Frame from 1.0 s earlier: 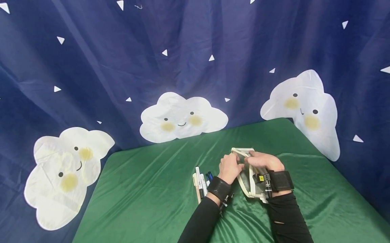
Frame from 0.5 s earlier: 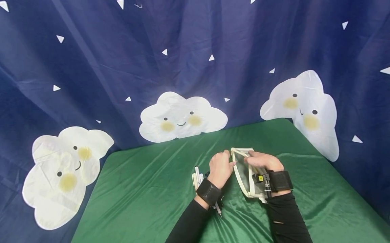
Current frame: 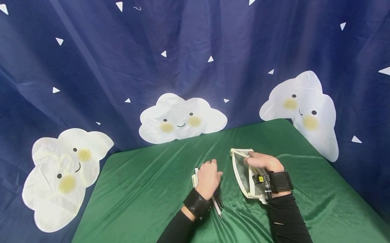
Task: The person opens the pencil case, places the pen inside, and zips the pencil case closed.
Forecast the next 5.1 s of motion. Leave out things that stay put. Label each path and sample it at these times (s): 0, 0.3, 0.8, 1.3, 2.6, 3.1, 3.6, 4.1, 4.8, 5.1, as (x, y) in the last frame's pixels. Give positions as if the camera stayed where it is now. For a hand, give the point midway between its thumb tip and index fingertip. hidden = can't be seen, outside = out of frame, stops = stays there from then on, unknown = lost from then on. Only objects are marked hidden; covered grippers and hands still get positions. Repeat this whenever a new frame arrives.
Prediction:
blue pen with black grip: (219, 199) (219, 199) (219, 199) (219, 199) (208, 170) (209, 168) (217, 166) (219, 157) (230, 150) (234, 149)
left hand: (218, 169) (212, 176) (212, 182) (212, 179) (208, 162) (210, 161) (213, 162) (211, 157) (215, 151) (217, 150)

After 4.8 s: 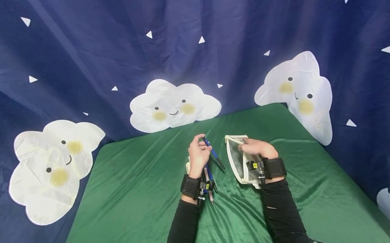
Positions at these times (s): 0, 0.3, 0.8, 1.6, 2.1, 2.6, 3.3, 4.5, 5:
blue pen with black grip: (213, 153) (217, 152) (223, 151) (229, 148) (232, 148) (233, 147) (236, 147) hidden hidden
left hand: (208, 141) (210, 139) (215, 139) (221, 139) (224, 140) (227, 142) (235, 144) (243, 148) (240, 146)

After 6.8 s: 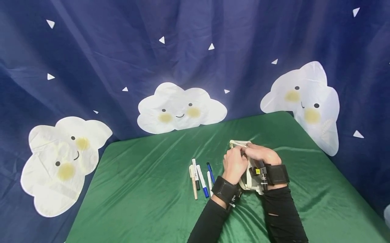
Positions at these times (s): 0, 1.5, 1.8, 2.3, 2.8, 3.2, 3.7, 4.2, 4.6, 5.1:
pale pink-white pen: (210, 182) (210, 182) (210, 182) (210, 182) (210, 182) (210, 182) (210, 182) (210, 187) (212, 172) (217, 162)
left hand: (245, 154) (228, 160) (220, 163) (211, 168) (210, 169) (210, 171) (211, 177) (208, 168) (209, 156) (211, 148)

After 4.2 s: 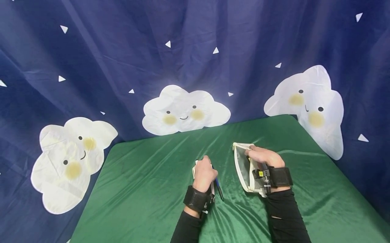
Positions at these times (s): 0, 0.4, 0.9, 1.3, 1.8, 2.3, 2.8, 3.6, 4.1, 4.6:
pale pink-white pen: (213, 188) (215, 172) (220, 163) (221, 158) (225, 157) (230, 155) (235, 155) (243, 155) (245, 155) (246, 154)
left hand: (211, 169) (212, 157) (214, 149) (214, 147) (215, 147) (218, 147) (224, 148) (233, 150) (236, 150) (240, 151)

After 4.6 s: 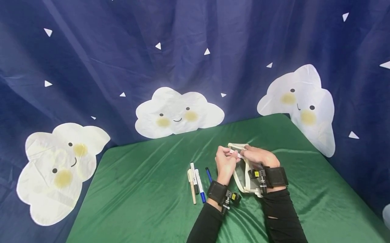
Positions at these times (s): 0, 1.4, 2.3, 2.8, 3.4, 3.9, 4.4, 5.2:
left hand: (235, 152) (242, 156) (245, 156) (245, 159) (246, 158) (247, 158) (246, 158) (239, 158)

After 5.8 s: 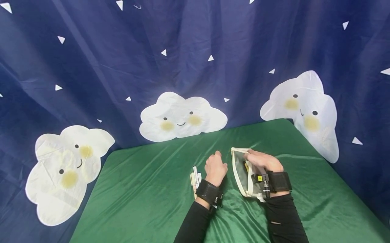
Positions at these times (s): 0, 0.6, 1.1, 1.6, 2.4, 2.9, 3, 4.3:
blue pen with black grip: (213, 181) (213, 181) (213, 181) (213, 181) (219, 194) (219, 189) (219, 188) (217, 156)
left hand: (224, 160) (216, 163) (211, 167) (215, 173) (216, 171) (215, 168) (214, 164) (210, 144)

